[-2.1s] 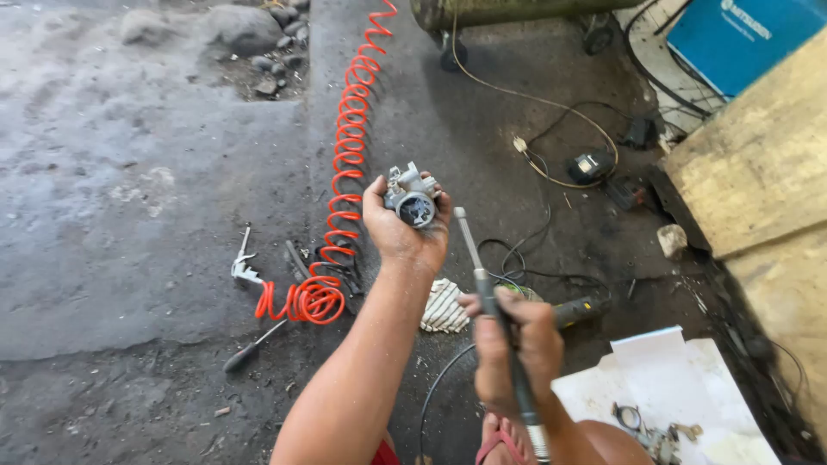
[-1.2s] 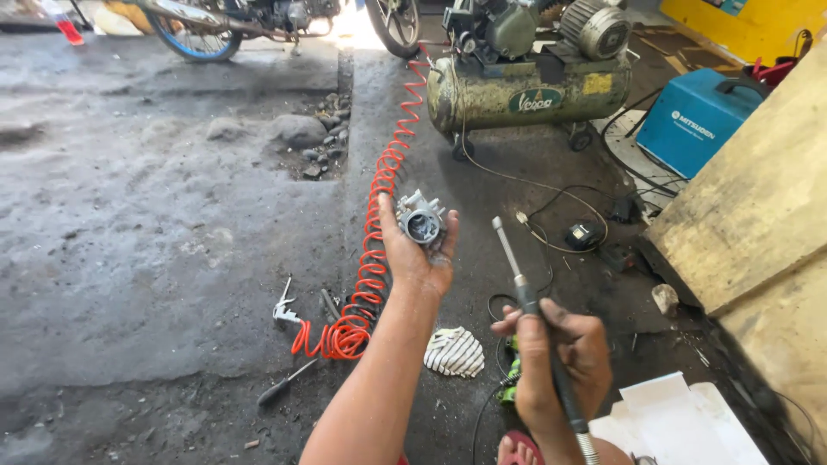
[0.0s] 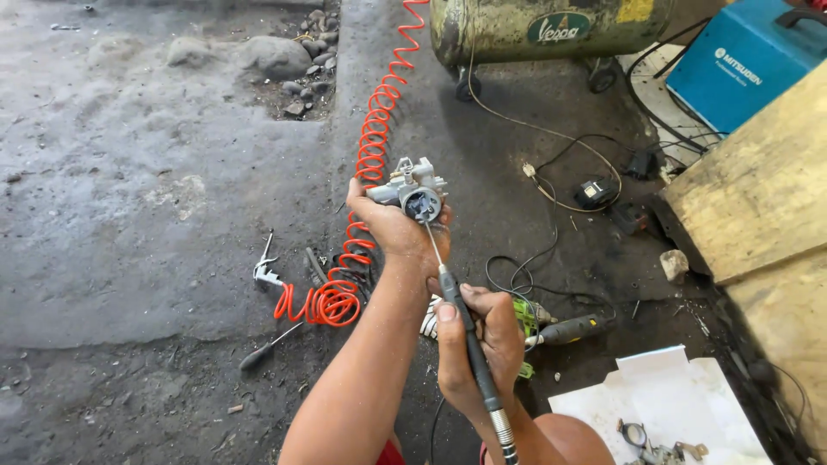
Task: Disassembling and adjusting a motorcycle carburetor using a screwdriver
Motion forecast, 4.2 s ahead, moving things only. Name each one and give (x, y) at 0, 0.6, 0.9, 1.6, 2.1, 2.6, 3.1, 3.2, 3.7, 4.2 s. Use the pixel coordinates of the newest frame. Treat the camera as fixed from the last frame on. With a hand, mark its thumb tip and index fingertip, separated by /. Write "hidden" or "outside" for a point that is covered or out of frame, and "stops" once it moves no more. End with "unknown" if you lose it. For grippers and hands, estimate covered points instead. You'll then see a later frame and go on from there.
flex-shaft rotary grinder handpiece: (470, 338) (459, 327) stops
left hand: (358, 180)/(411, 170) (367, 183)/(398, 183) (365, 185)/(395, 182) (364, 188)/(402, 174) (360, 188)/(397, 176) (362, 190)/(404, 172) (363, 189)/(400, 178) stops
right hand: (448, 309)/(461, 298) (438, 301)/(449, 292) (431, 298)/(441, 290) (429, 303)/(441, 293) stops

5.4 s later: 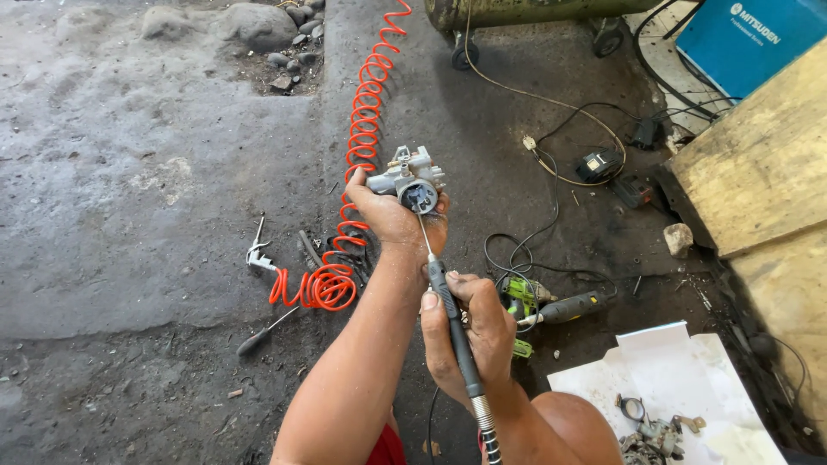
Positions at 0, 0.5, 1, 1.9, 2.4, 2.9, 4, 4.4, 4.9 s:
silver metal carburetor body: (411, 181) (420, 173) (418, 178) (416, 179) (416, 179) (417, 181) (416, 181) (416, 181) (637, 257)
flex-shaft rotary grinder handpiece: (456, 328) (471, 321) (465, 317) (462, 319) (461, 320) (457, 321) (456, 320) (456, 320) (649, 362)
left hand: (365, 168)/(406, 163) (372, 150)/(420, 153) (378, 159)/(411, 163) (375, 163)/(413, 161) (375, 162)/(409, 168) (374, 164)/(407, 169) (375, 165)/(406, 170) (375, 167)/(406, 169) (578, 234)/(624, 240)
right hand: (433, 300)/(445, 287) (448, 292)/(458, 281) (442, 286)/(454, 275) (438, 289)/(451, 279) (436, 289)/(450, 277) (434, 291)/(445, 284) (434, 290)/(447, 281) (432, 292)/(445, 282) (607, 359)/(611, 346)

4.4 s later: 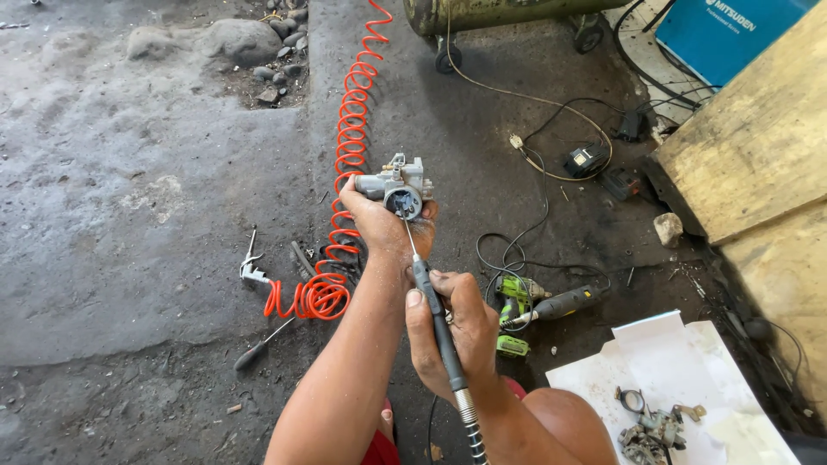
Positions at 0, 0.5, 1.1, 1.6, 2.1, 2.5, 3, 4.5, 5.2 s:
silver metal carburetor body: (398, 187) (622, 250) (518, 211) (392, 196) (396, 197) stops
flex-shaft rotary grinder handpiece: (441, 324) (638, 355) (548, 355) (446, 341) (450, 342) stops
left hand: (357, 176)/(387, 176) (564, 231)/(608, 234) (472, 202)/(508, 204) (349, 189)/(383, 183) (354, 190)/(392, 185) stops
right hand: (416, 297)/(428, 287) (597, 354)/(601, 340) (513, 364)/(522, 347) (423, 315)/(436, 303) stops

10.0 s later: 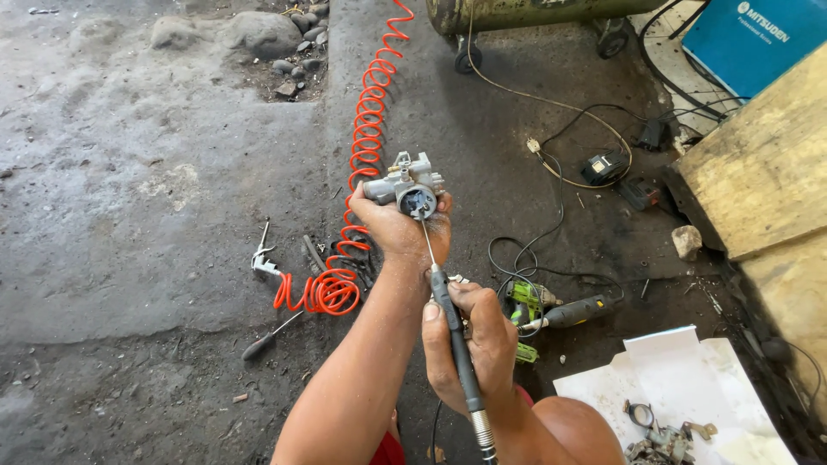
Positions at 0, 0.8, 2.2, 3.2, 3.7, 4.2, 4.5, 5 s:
flex-shaft rotary grinder handpiece: (457, 340) (471, 331) (453, 322) (458, 323) stops
left hand: (368, 182)/(403, 170) (361, 167)/(397, 151) (359, 167)/(396, 165) (363, 168)/(400, 171) (365, 168)/(399, 175) (361, 167)/(401, 169) stops

